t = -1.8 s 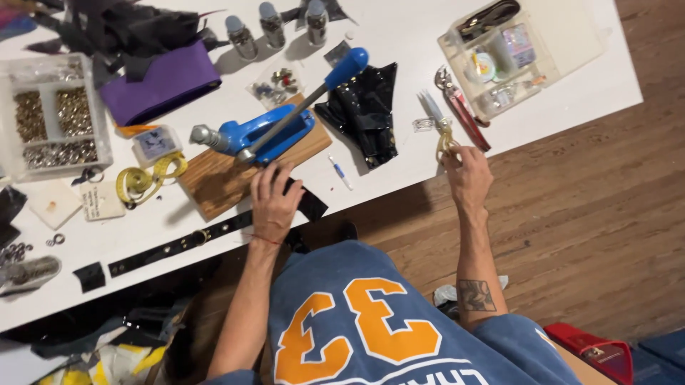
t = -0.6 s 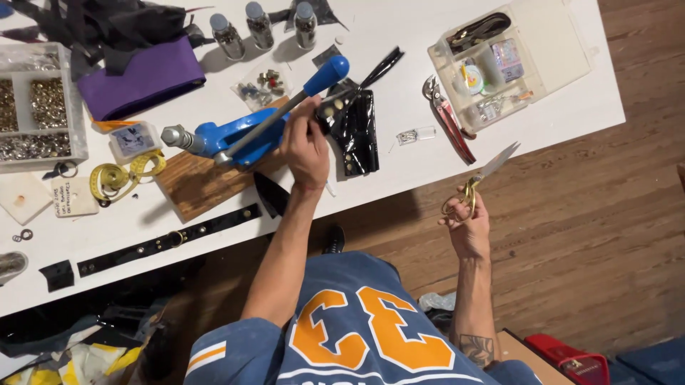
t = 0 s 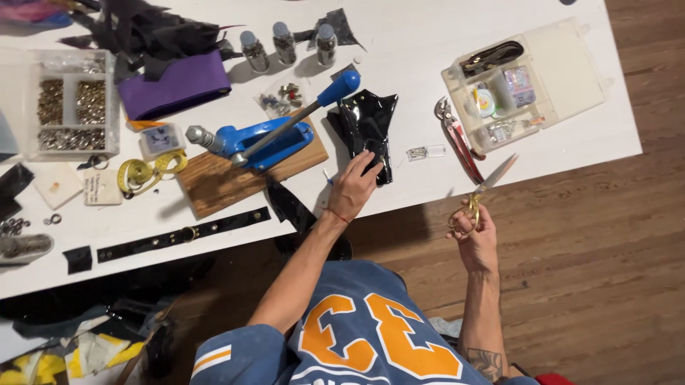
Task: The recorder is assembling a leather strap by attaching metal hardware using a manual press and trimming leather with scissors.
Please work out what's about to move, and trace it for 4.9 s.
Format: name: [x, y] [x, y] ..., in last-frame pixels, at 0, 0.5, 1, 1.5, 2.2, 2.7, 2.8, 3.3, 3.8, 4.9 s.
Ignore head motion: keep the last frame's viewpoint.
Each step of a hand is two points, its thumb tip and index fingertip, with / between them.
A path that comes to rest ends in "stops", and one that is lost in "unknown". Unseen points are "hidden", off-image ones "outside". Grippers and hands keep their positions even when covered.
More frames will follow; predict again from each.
gold-handled scissors: [478, 192] [485, 204] [476, 221] [326, 240] [306, 261] [307, 249] [306, 250] [294, 250] [285, 250] [262, 258]
large glossy black studded leather piece: [366, 128] [403, 38] [399, 31] [333, 85] stops
tapered black patent leather scrap: [287, 204] [287, 204] [287, 204] [287, 204] [275, 212] [278, 203] [273, 203] [279, 213] [268, 215] [226, 232]
left hand: [375, 180]/[380, 164] [402, 95]/[414, 81] [404, 112]/[411, 92] [241, 228]/[236, 222] [264, 230]/[265, 211] [276, 221]/[278, 202] [275, 220]/[276, 202] [273, 227]/[269, 216] [260, 219]/[260, 197] [209, 250]/[223, 224]
right hand: [461, 217]/[465, 201] [471, 228]/[471, 212] [464, 245]/[460, 225] [326, 275]/[322, 268] [302, 277]/[301, 287] [301, 266]/[303, 274] [300, 267]/[303, 275] [286, 270]/[293, 278] [276, 277]/[285, 277] [259, 292]/[280, 284]

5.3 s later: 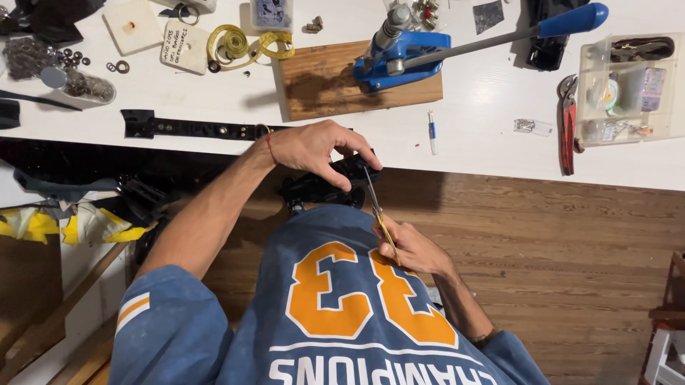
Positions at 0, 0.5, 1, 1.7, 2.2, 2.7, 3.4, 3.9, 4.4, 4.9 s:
tapered black patent leather scrap: [337, 176] [335, 176] [331, 177] [331, 176] [333, 176] [332, 177] [345, 169] stops
left hand: [347, 192]/[377, 168] [343, 191]/[374, 167] [340, 193]/[374, 166] [341, 191]/[376, 164] [343, 192]/[378, 164] [345, 193]/[380, 164] [360, 162]/[355, 161] [366, 158]/[358, 152] [365, 156]/[368, 139] [369, 157]/[363, 147]

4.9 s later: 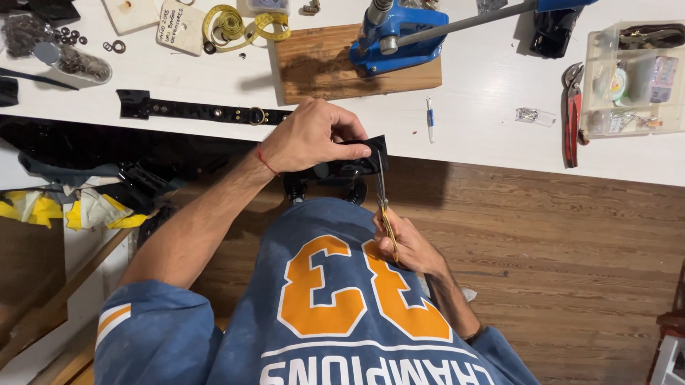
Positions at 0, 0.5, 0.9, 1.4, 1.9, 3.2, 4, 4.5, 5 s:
gold-handled scissors: [383, 201] [384, 202] [384, 202] [386, 202] [387, 208] [386, 203] [377, 182] [386, 165] [394, 168]
tapered black patent leather scrap: [345, 164] [343, 165] [343, 164] [344, 164] [344, 173] [345, 176] [346, 164] [333, 123] [315, 107]
small narrow black leather strip: hidden hidden hidden hidden hidden [390, 161] [377, 151] [361, 142] [363, 141]
left hand: [366, 153]/[361, 143] [368, 153]/[365, 140] [369, 152]/[362, 143] [368, 151]/[361, 142] [372, 162]/[366, 153] [374, 171]/[369, 161] [368, 160]/[365, 155] [342, 129]/[338, 114] [358, 142]/[357, 130]
right hand: [382, 241]/[383, 234] [382, 242]/[383, 233] [384, 242]/[383, 233] [378, 243]/[382, 232] [379, 249]/[381, 237] [379, 242]/[380, 231] [374, 210]/[375, 211] [380, 187]/[381, 195] [386, 190]/[385, 198]

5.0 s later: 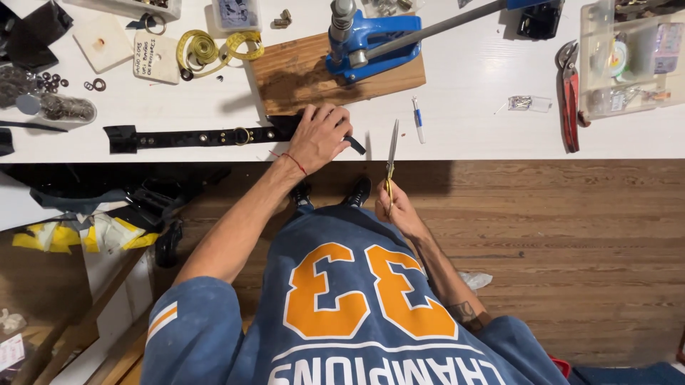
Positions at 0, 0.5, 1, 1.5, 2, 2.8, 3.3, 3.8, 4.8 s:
gold-handled scissors: [390, 169] [401, 154] [439, 154] [431, 149] [429, 165] [375, 211] stops
small narrow black leather strip: [355, 144] [353, 147] [376, 165] [370, 181] [356, 179] [343, 184] stops
left hand: [349, 148]/[346, 135] [349, 142]/[348, 141] [362, 177]/[354, 176] [361, 198]/[358, 192] [346, 195]/[358, 172] [331, 202]/[356, 178] stops
right hand: [383, 192]/[383, 200] [367, 171]/[382, 166] [382, 176]/[409, 165] [378, 178]/[409, 160] [421, 195]/[422, 189] [386, 255]/[389, 235] [381, 255]/[386, 235] [380, 254]/[384, 235] [377, 255]/[380, 236]

